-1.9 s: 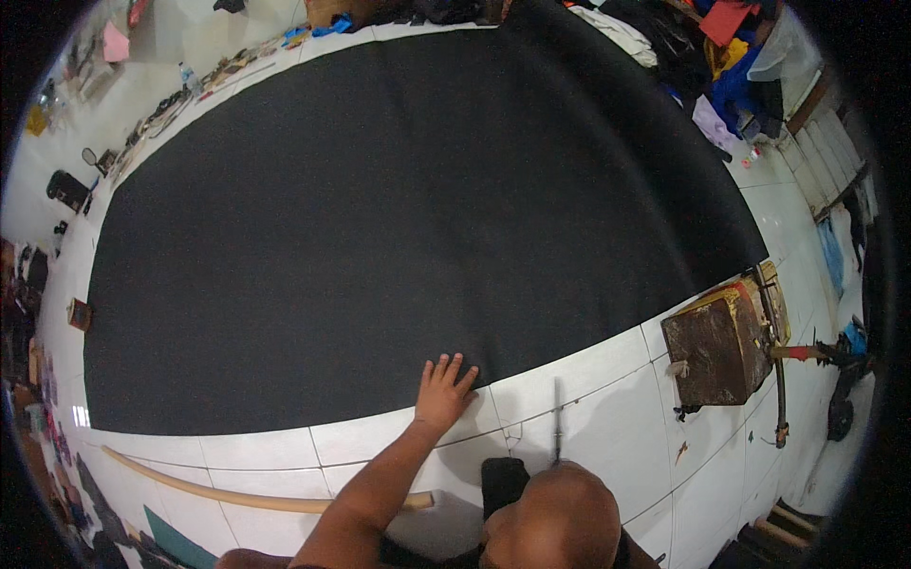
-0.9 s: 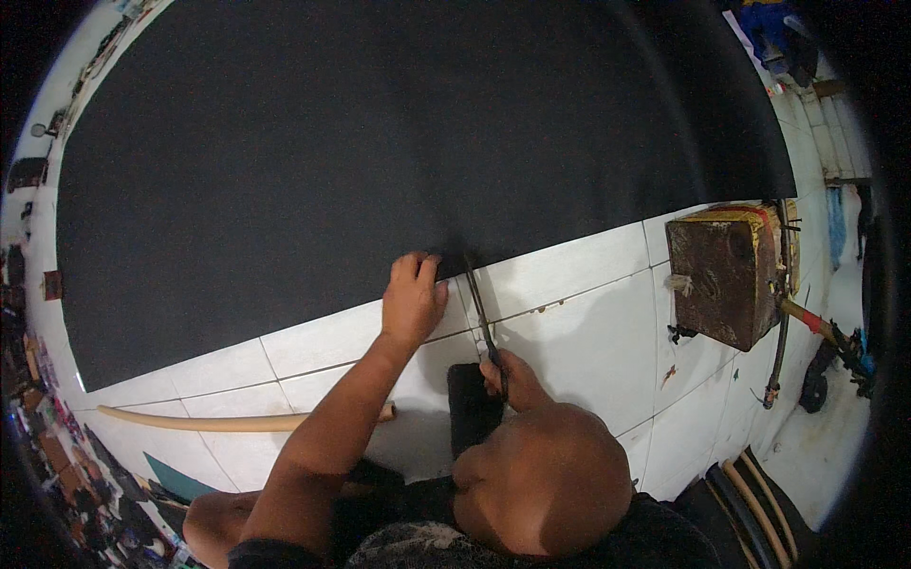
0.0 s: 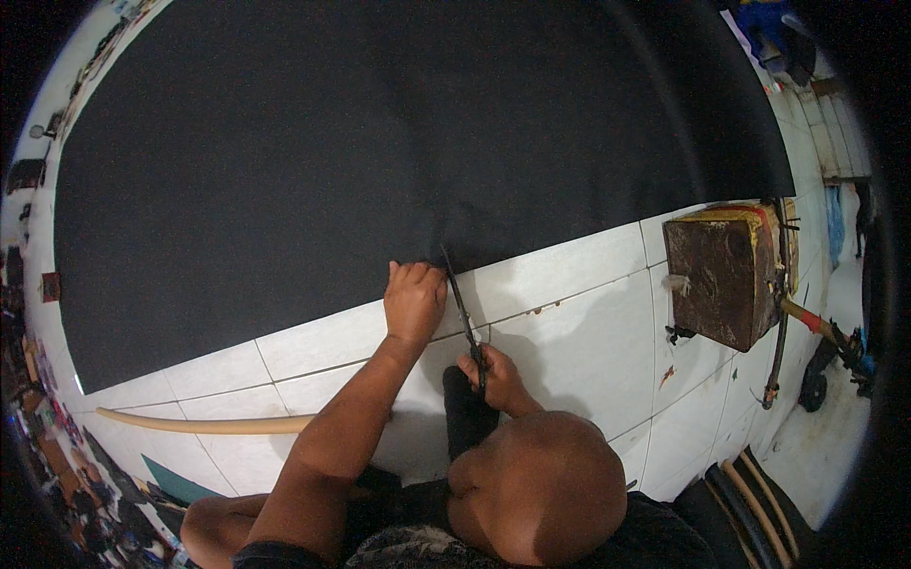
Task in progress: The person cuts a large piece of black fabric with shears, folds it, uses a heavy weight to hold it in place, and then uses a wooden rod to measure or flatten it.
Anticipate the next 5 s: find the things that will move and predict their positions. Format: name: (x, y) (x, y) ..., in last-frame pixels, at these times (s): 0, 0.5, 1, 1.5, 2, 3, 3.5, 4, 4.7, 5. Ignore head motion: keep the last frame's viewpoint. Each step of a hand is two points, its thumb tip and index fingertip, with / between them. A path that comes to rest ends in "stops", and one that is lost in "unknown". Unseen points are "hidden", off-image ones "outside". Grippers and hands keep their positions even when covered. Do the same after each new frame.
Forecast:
black-handled shears: (467, 324) (456, 284) (444, 246) (434, 193) (416, 138) (391, 61) (381, 28) (378, 29) (376, 26) outside
left hand: (442, 280)/(440, 275) (442, 284)/(440, 276) (435, 313)/(436, 279) (435, 318)/(437, 277) (440, 326)/(438, 281) (461, 326)/(457, 278) (463, 328)/(458, 277) (405, 103)/(365, 77) (407, 129)/(372, 102) (408, 135)/(374, 108)
right hand: (459, 360)/(471, 368) (452, 323)/(469, 337) (438, 280)/(455, 300) (424, 221)/(439, 248) (406, 159)/(423, 189) (377, 73)/(395, 96) (366, 39)/(381, 60) (365, 40)/(377, 61) (366, 40)/(379, 56) (354, 4)/(369, 18)

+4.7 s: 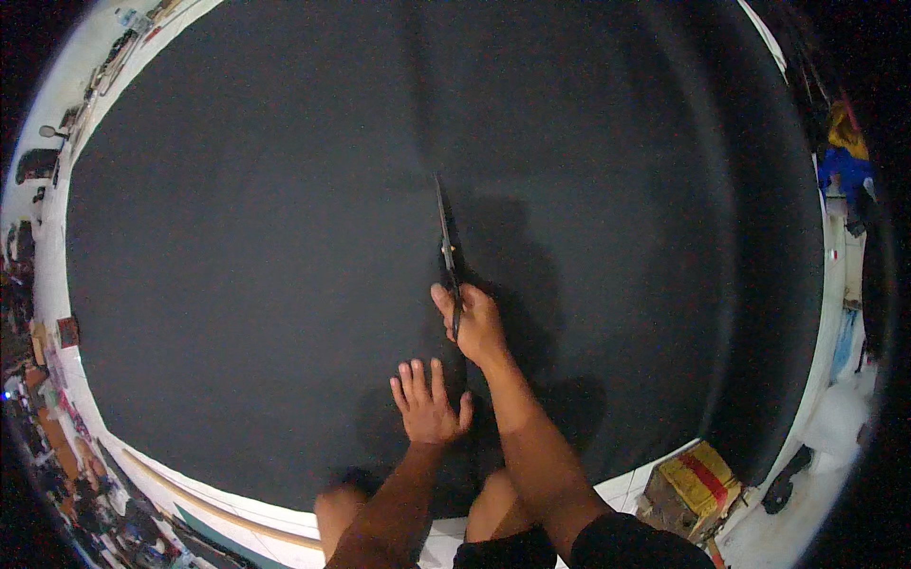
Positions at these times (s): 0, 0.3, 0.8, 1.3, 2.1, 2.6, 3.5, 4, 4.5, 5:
black-handled shears: (448, 252) (437, 181) (429, 100) (420, 114) (431, 58) (423, 0) outside (586, 355) (528, 255) (578, 412)
left hand: (465, 396)/(434, 363) (466, 397)/(435, 366) (469, 401)/(439, 372) (376, 104)/(353, 83) (396, 113)/(372, 86) (401, 126)/(377, 97) (407, 133)/(382, 107) (398, 114)/(374, 87) (349, 124)/(339, 104) (278, 502)/(276, 499)
right hand: (435, 289)/(448, 309) (421, 199)/(441, 229) (408, 106)/(427, 135) (402, 112)/(421, 140) (405, 32)/(421, 55) outside/(412, 2) outside (541, 309)/(578, 286) (521, 281)/(563, 270) (555, 491)/(570, 481)

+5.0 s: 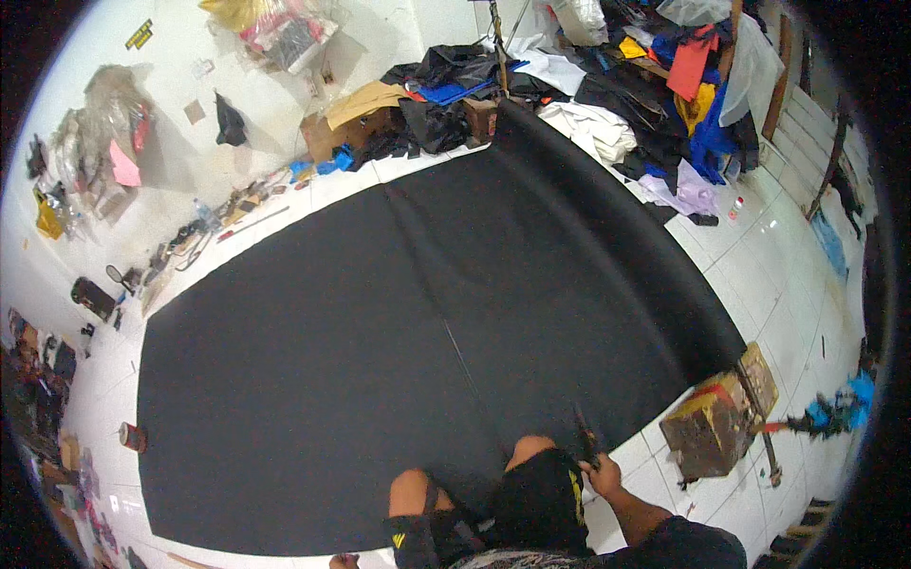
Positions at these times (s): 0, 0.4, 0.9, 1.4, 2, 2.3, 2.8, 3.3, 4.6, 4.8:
black-handled shears: (588, 441) (616, 510) (628, 500) (612, 529) stops
large black fabric on a roll: (562, 277) (562, 277) (562, 277) (565, 312) (593, 200) (603, 165) (555, 97) (503, 113) (151, 246) (138, 265)
left hand: (349, 552)/(347, 554) (377, 567)/(376, 568) (414, 555)/(376, 537) outside (543, 422)/(517, 431) (584, 200)/(565, 221) (585, 180)/(587, 194) (375, 153)/(383, 165) (127, 262)/(140, 263) (108, 271)/(119, 272)
right hand: (573, 465)/(585, 460) (590, 533)/(599, 532) (580, 479)/(584, 467) (568, 426)/(573, 434) (676, 317)/(670, 334) (714, 328)/(703, 320) (641, 172)/(647, 174) (444, 219)/(460, 231) (109, 480)/(119, 485) (131, 521)/(144, 524)

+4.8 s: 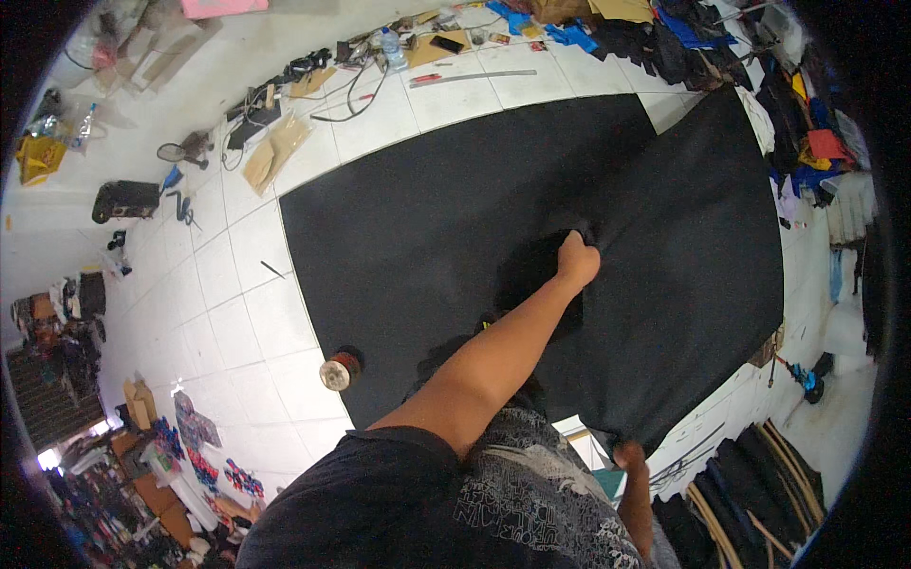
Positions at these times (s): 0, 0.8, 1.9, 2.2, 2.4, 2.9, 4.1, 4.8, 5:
large black fabric on a roll: (683, 270) (514, 353) (327, 434) (365, 388) (376, 367) (397, 360) (416, 309) (422, 328) (432, 330)
round concrete-filled can weight: (340, 371) (340, 371) (340, 371) (340, 371) (340, 371) (340, 371) (338, 373) (301, 377) (299, 374)
left hand: (585, 250)/(580, 241) (355, 263)/(362, 255) (193, 337)/(200, 330) (249, 319)/(248, 323) (285, 316)/(282, 320) (323, 306)/(325, 309) (328, 294)/(329, 299) (328, 282)/(333, 278) (328, 273)/(332, 271)
right hand: (613, 453)/(618, 445) (423, 466)/(429, 466) (283, 490)/(286, 491) (317, 460)/(319, 459) (342, 442)/(345, 441) (365, 434)/(371, 431) (330, 375)/(340, 377) (292, 379)/(301, 381) (296, 377)/(307, 378)

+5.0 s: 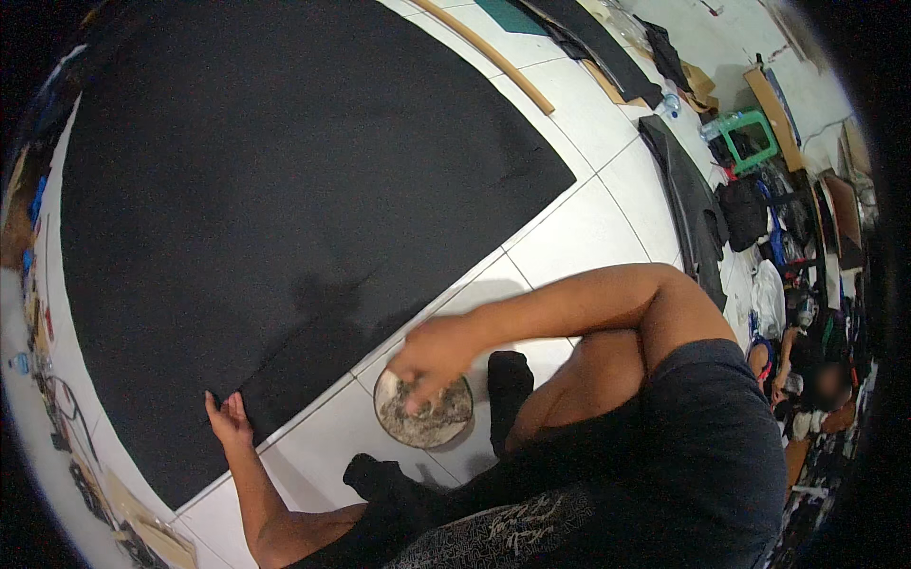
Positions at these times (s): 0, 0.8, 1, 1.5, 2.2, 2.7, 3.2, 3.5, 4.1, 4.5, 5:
large black fabric on a roll: (285, 192) (306, 153) (316, 161) (323, 158) (320, 156) (329, 180) (324, 213) (308, 232) (292, 268) (257, 294) (295, 226)
left hand: (206, 391)/(222, 391) (225, 430)/(235, 433) (231, 447)/(239, 447) (231, 446)/(242, 448) (233, 451)/(243, 452) (237, 457)/(244, 453) (235, 453)/(243, 450) (237, 453)/(245, 450) (204, 476)/(209, 473) (211, 482)/(210, 499) (326, 402)/(308, 369)
right hand: (411, 400)/(407, 368) (537, 169)/(537, 181) (543, 183)/(548, 197) (547, 189)/(550, 203) (550, 181)/(573, 166) (553, 173)/(561, 166) (551, 171)/(558, 158) (458, 272)/(446, 252) (477, 267)/(462, 244) (472, 263)/(454, 243) (473, 272)/(464, 247)

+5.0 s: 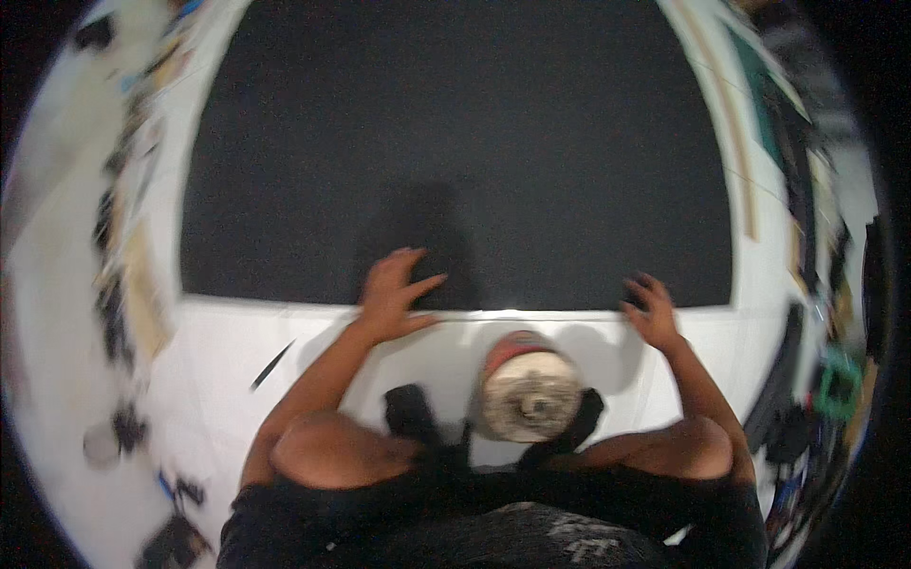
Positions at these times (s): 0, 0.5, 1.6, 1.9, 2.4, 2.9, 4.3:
large black fabric on a roll: (455, 149) (455, 149) (498, 179) (511, 175) stops
round concrete-filled can weight: (528, 387) (528, 387) (528, 387) (528, 387) (532, 371) (541, 270) (490, 262)
left hand: (432, 317)/(443, 279) (406, 307)/(410, 282) (414, 306)/(418, 279) (420, 306)/(425, 274) (427, 302)/(439, 265) (426, 311)/(437, 270) (859, 381)/(829, 373)
right hand: (625, 309)/(632, 283) (698, 273)/(708, 266) (720, 276)/(732, 274) (554, 405)/(538, 378) (541, 392)/(556, 372) (554, 276)/(574, 258) (811, 433)/(806, 437)

